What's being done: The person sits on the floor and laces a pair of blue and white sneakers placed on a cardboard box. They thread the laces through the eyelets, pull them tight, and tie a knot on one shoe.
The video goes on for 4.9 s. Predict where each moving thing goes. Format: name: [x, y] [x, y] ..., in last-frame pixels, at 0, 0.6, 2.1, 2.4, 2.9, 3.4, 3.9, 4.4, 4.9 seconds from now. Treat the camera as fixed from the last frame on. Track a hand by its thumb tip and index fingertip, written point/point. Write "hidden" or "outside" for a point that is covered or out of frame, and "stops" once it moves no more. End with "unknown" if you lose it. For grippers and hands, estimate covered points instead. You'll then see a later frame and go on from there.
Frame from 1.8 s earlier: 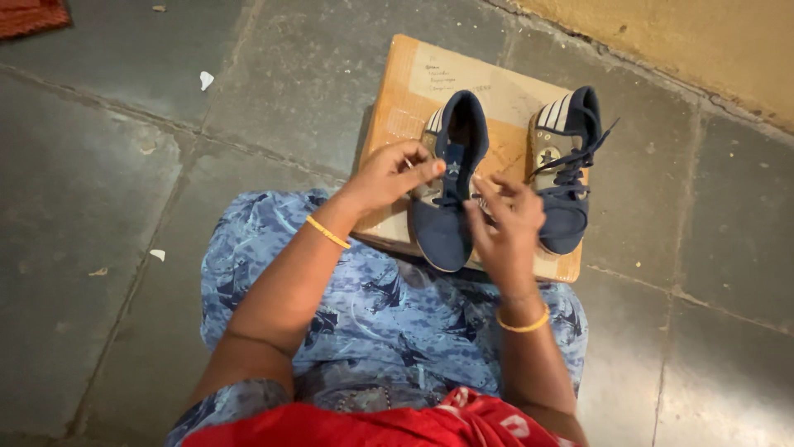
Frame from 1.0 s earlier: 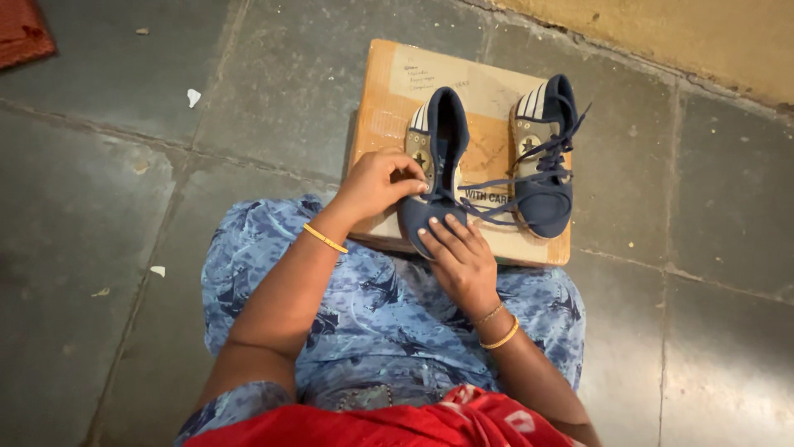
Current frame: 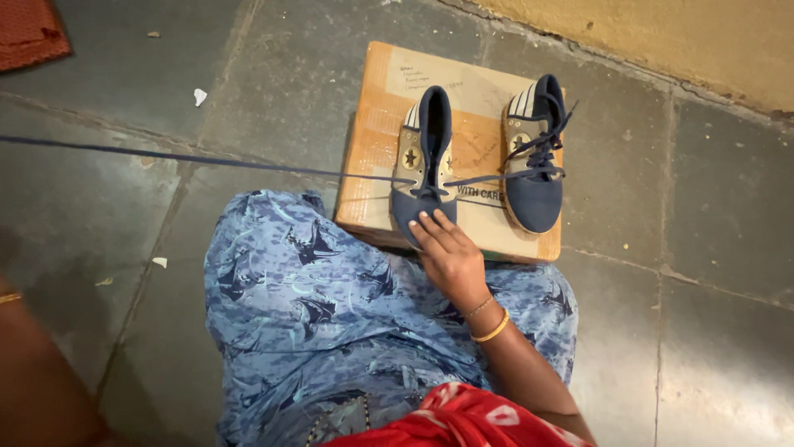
blue and white sneaker: [424, 168] [430, 182] [442, 177] stops
navy shoelace: [417, 186] [431, 193] [455, 183] [458, 180] [474, 187] [474, 186] [483, 183] [454, 192] [455, 192]
left hand: [54, 173]/[27, 161] [434, 128]/[435, 117] [449, 180]/[451, 173] [449, 182]/[452, 172] [445, 188]/[448, 170] [444, 187]/[448, 170] [445, 191]/[450, 171] [434, 146]/[440, 131] [447, 153]/[438, 162]
right hand: [423, 249]/[413, 223] [468, 168]/[470, 156] [470, 172]/[468, 158] [468, 180]/[474, 164] [623, 180]/[621, 170] [502, 181]/[502, 168] [563, 158]/[563, 150] [524, 182]/[529, 173] [522, 188]/[519, 174]

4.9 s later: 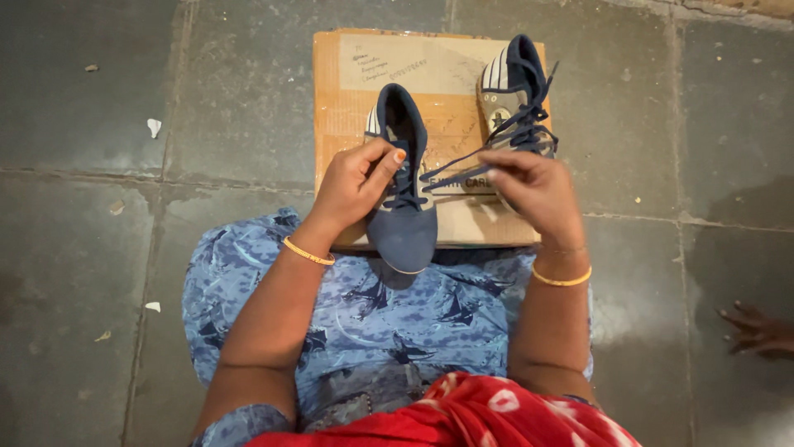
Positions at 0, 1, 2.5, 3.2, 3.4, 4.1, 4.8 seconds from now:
blue and white sneaker: [401, 180] [397, 177] [381, 179] [386, 179] [383, 179] stops
navy shoelace: [422, 190] [434, 186] [389, 189] [398, 192] [400, 190] [392, 192] [399, 187]
left hand: [400, 156]/[395, 165] [400, 161]/[386, 160] [372, 154]/[384, 151] [380, 186]/[380, 171] [383, 189]/[380, 175] [359, 176]/[356, 169] [170, 105]/[136, 102]
right hand: [491, 174]/[486, 159] [715, 187]/[716, 180] [402, 186]/[397, 173] [417, 204]/[410, 183] [417, 203]/[413, 181] [405, 196]/[405, 178] [452, 167]/[476, 143]

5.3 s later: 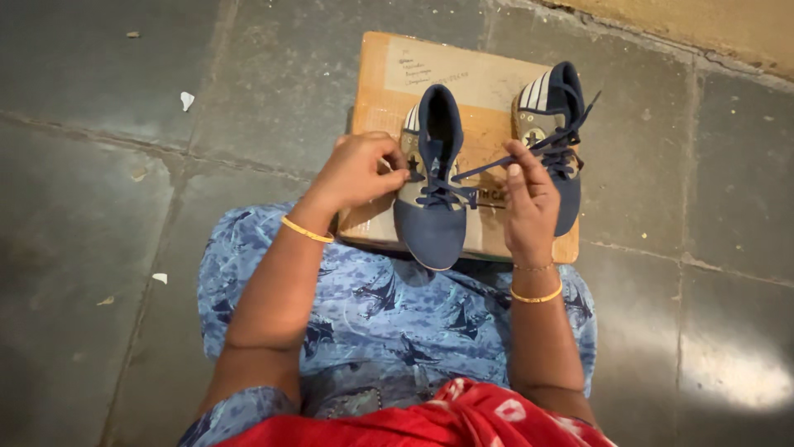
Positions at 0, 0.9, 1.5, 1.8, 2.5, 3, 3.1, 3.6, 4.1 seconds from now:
navy shoelace: [438, 192] [430, 182] [433, 182] [431, 182] [430, 180] [430, 181] [428, 181] [424, 173] [420, 170]
left hand: [404, 174]/[399, 167] [329, 124]/[318, 127] [376, 128]/[371, 90] [423, 150]/[415, 132] [408, 149]/[394, 134] [411, 152]/[403, 134] [412, 157]/[403, 133] [318, 110]/[290, 71] [172, 121]/[142, 115]
right hand: [513, 169]/[512, 146] [694, 192]/[702, 174] [665, 177]/[686, 161] [491, 185]/[491, 169] [454, 182]/[456, 173] [444, 175]/[445, 165] [444, 178]/[445, 166] [394, 257]/[391, 230] [393, 246]/[392, 223]

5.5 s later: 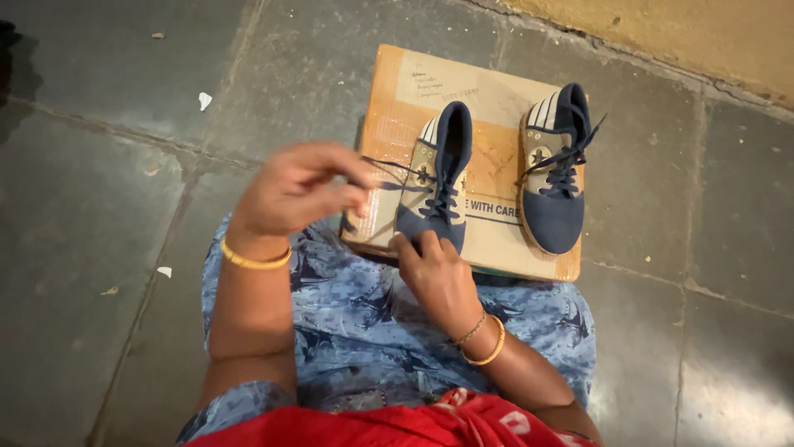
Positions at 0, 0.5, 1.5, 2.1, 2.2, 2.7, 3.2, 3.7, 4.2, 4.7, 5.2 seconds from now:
blue and white sneaker: [437, 185] [436, 185] [437, 187] [445, 195] [445, 197] [443, 196] [442, 194] [441, 197] [442, 201] [439, 208] [444, 193]
navy shoelace: [434, 197] [395, 196] [440, 199] [456, 201] [454, 202] [452, 204] [450, 205] [454, 206] [469, 189] [454, 206] [467, 185]
left hand: [351, 196]/[367, 178] [238, 273]/[189, 252] [428, 154]/[435, 137] [452, 174]/[458, 162] [447, 177]/[452, 167] [449, 188]/[452, 182] [447, 187]/[448, 180] [447, 190]/[450, 179] [445, 202]/[445, 189] [444, 203]/[449, 184] [447, 199]/[453, 168]
right hand: [409, 256]/[397, 237] [405, 254]/[396, 236] [406, 256]/[399, 240] [482, 181]/[473, 165] [485, 181]/[472, 164] [486, 187]/[475, 168] [476, 190]/[466, 164] [466, 192]/[477, 178] [665, 204]/[676, 199] [471, 207]/[472, 192] [578, 183]/[581, 176]

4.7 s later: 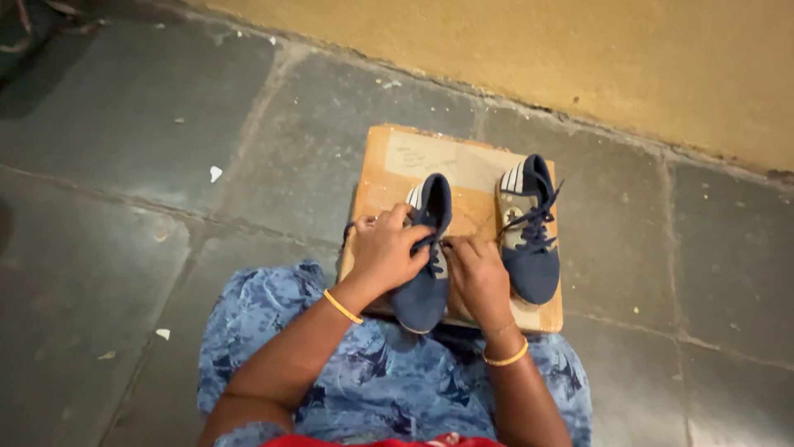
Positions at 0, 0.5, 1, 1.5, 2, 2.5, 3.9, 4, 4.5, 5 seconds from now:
blue and white sneaker: [424, 255] [427, 240] [424, 242] [422, 237] [420, 241] [421, 242] [420, 242] [419, 239] [415, 232] [423, 241]
navy shoelace: [437, 252] [450, 233] [441, 240] [438, 244] [423, 242] [421, 241] [421, 242] [425, 239] [418, 233] [424, 243]
left hand: [428, 249]/[431, 232] [430, 245]/[433, 218] [421, 217]/[419, 215] [416, 214]/[417, 216] [415, 215]/[420, 220] [404, 210]/[407, 222] [405, 218]/[406, 218] [396, 213]/[397, 215] [292, 165]/[295, 165] [241, 149]/[232, 147]
right hand: [452, 253]/[453, 239] [549, 230]/[550, 223] [631, 244]/[637, 229] [646, 242]/[657, 233] [438, 230]/[434, 217] [436, 231]/[435, 220] [413, 273]/[422, 245] [399, 316]/[411, 272] [414, 304]/[410, 278] [414, 317]/[414, 289]

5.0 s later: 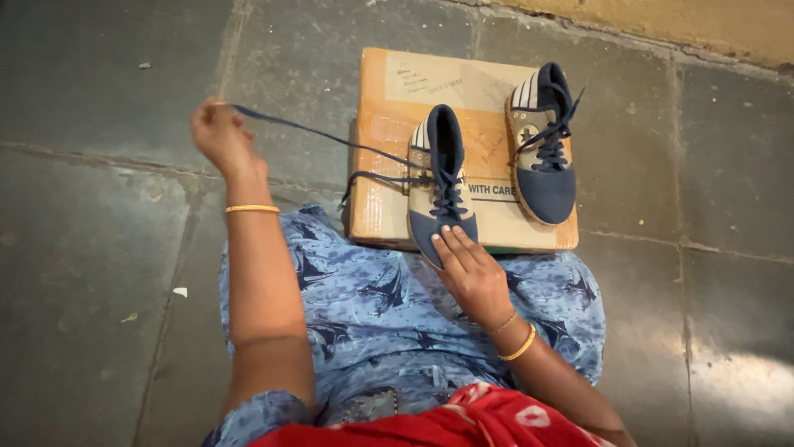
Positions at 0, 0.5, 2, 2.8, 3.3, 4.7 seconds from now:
blue and white sneaker: [440, 185] [443, 186] [449, 190] [456, 186] [460, 184] [459, 192]
navy shoelace: [438, 186] [445, 194] [454, 190] [455, 180] [466, 182] [464, 187]
left hand: [225, 102]/[215, 101] [406, 186]/[400, 176] [458, 129]/[459, 118] [462, 147]/[460, 140] [464, 156]/[463, 146] [462, 179]/[463, 155]
right hand: [438, 265]/[437, 237] [434, 262]/[436, 235] [487, 200]/[499, 174] [465, 173]/[472, 154] [493, 156]/[497, 145] [684, 164]/[683, 164]

